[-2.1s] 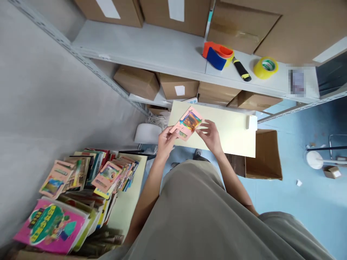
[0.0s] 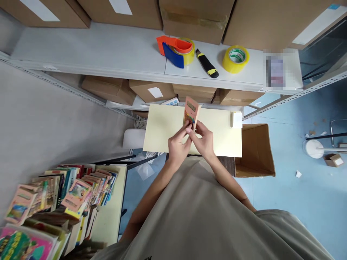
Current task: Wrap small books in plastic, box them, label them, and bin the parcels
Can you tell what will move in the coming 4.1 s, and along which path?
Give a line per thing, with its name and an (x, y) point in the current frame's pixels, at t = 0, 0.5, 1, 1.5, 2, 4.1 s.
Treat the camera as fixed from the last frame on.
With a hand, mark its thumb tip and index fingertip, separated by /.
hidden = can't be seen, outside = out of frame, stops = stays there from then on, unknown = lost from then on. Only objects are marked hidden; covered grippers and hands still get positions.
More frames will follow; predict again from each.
small pink book: (191, 113) (190, 123) (191, 119) (185, 124) (188, 125) (190, 120)
left hand: (195, 133)/(192, 124) (181, 131)/(181, 129) (193, 139)/(191, 129) (178, 131)/(179, 127) (182, 131)/(176, 121) (192, 130)/(190, 121)
right hand: (188, 127)/(188, 120) (200, 126)/(194, 129) (194, 129)/(190, 122) (199, 126)/(196, 119) (194, 129)/(189, 127) (185, 127)/(183, 129)

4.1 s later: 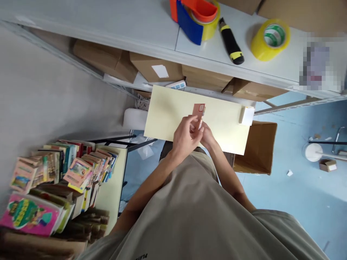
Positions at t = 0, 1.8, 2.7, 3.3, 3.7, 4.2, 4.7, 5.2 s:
small pink book: (198, 114) hidden (167, 101) stops
white foam wrapping sheet: hidden (151, 118) (138, 114) (79, 106) (52, 93) (155, 110) (203, 103) (196, 126)
left hand: (200, 127)/(199, 117) (161, 121)/(161, 121) (145, 120)/(147, 122) (83, 117)/(91, 118) (97, 123)/(104, 114) (170, 131)/(177, 118) (210, 144)/(213, 122) (179, 130)/(175, 119)
right hand: (192, 121)/(189, 122) (157, 117)/(158, 116) (146, 110)/(147, 110) (68, 92)/(80, 93) (68, 61)/(90, 73) (178, 105)/(179, 112) (229, 87)/(226, 104) (230, 129)/(230, 135)

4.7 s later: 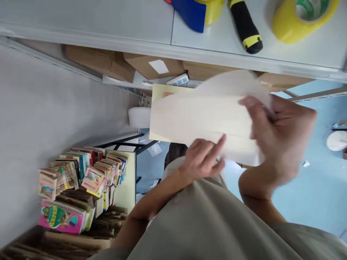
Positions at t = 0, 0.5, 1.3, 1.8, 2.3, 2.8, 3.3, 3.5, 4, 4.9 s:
small pink book: (169, 97) (169, 97) (171, 101) (221, 119) (226, 127) (226, 127) (221, 126) stops
white foam wrapping sheet: (211, 119) (202, 126) (199, 127) (194, 126) stops
left hand: (221, 158)/(225, 138) (185, 131)/(180, 119) (171, 99)/(165, 100) (218, 114)/(215, 118) (220, 127)/(220, 128) (220, 126)/(221, 127) (217, 125)/(218, 125) (215, 124)/(217, 124) (216, 123)/(216, 125) (219, 136)/(219, 133)
right hand: (246, 96)/(241, 116) (240, 126)/(240, 132) (211, 135)/(211, 128) (229, 122)/(224, 125) (233, 128)/(229, 130) (240, 131)/(237, 132) (225, 129)/(223, 130) (220, 129)/(219, 130) (227, 128)/(226, 129) (220, 122)/(219, 125)

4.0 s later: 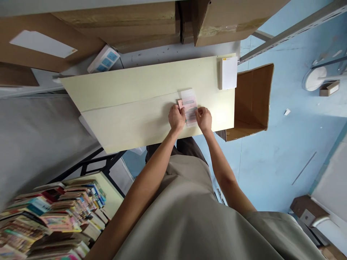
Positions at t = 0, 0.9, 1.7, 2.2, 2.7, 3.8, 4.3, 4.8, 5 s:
small pink book: (188, 110) (183, 111) (173, 115) (173, 113) (173, 112) (169, 115) stops
white foam wrapping sheet: (152, 121) (149, 121) (157, 116) (162, 113) (164, 112) (150, 121) stops
black and yellow utility knife: hidden hidden hidden hidden hidden (179, 62) (168, 112) (161, 106) (159, 106)
left hand: (182, 108)/(181, 110) (188, 124)/(187, 121) (173, 126)/(177, 129) (168, 122)/(167, 114) (168, 122)/(168, 113) (159, 114)/(157, 109) (157, 112)/(159, 103) (154, 113)/(158, 100) (154, 113)/(158, 100)
right hand: (196, 110)/(196, 111) (183, 106)/(183, 110) (165, 107)/(168, 98) (180, 114)/(182, 113) (180, 113)/(181, 113) (169, 86)/(168, 61) (167, 116)/(169, 113) (161, 110)/(163, 108) (160, 110)/(163, 108)

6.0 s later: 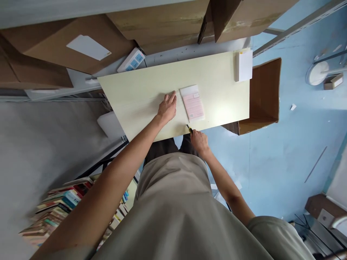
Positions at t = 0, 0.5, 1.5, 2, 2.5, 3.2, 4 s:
small pink book: (194, 105) (194, 105) (193, 104) (195, 100) (236, 135) (195, 121) (174, 144)
white foam wrapping sheet: (192, 103) (192, 103) (193, 103) (195, 97) hidden (198, 126) (175, 149)
black and yellow utility knife: (190, 130) (204, 85) outside stops
left hand: (176, 109)/(178, 96) (182, 94)/(187, 82) (187, 117)/(187, 109) (186, 103)/(181, 101) (202, 154)/(184, 127) (187, 140)/(185, 120) (186, 142)/(179, 128)
right hand: (193, 135)/(193, 135) (200, 98)/(207, 78) (202, 104)/(202, 101) (196, 98)/(199, 100) (236, 124)/(218, 99) (208, 117)/(200, 117) (173, 155)/(171, 117)

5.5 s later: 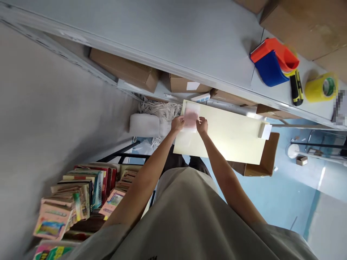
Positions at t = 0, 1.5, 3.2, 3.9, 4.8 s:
small cardboard box with white labels: hidden outside (230, 143) (231, 146) (219, 151)
left hand: (185, 121)/(186, 117) outside (208, 154)/(203, 150) (210, 153)/(206, 145) (201, 163)/(196, 151)
right hand: (197, 120)/(197, 118) outside (248, 148)/(247, 143) (254, 146)/(239, 141) (237, 150)/(230, 139)

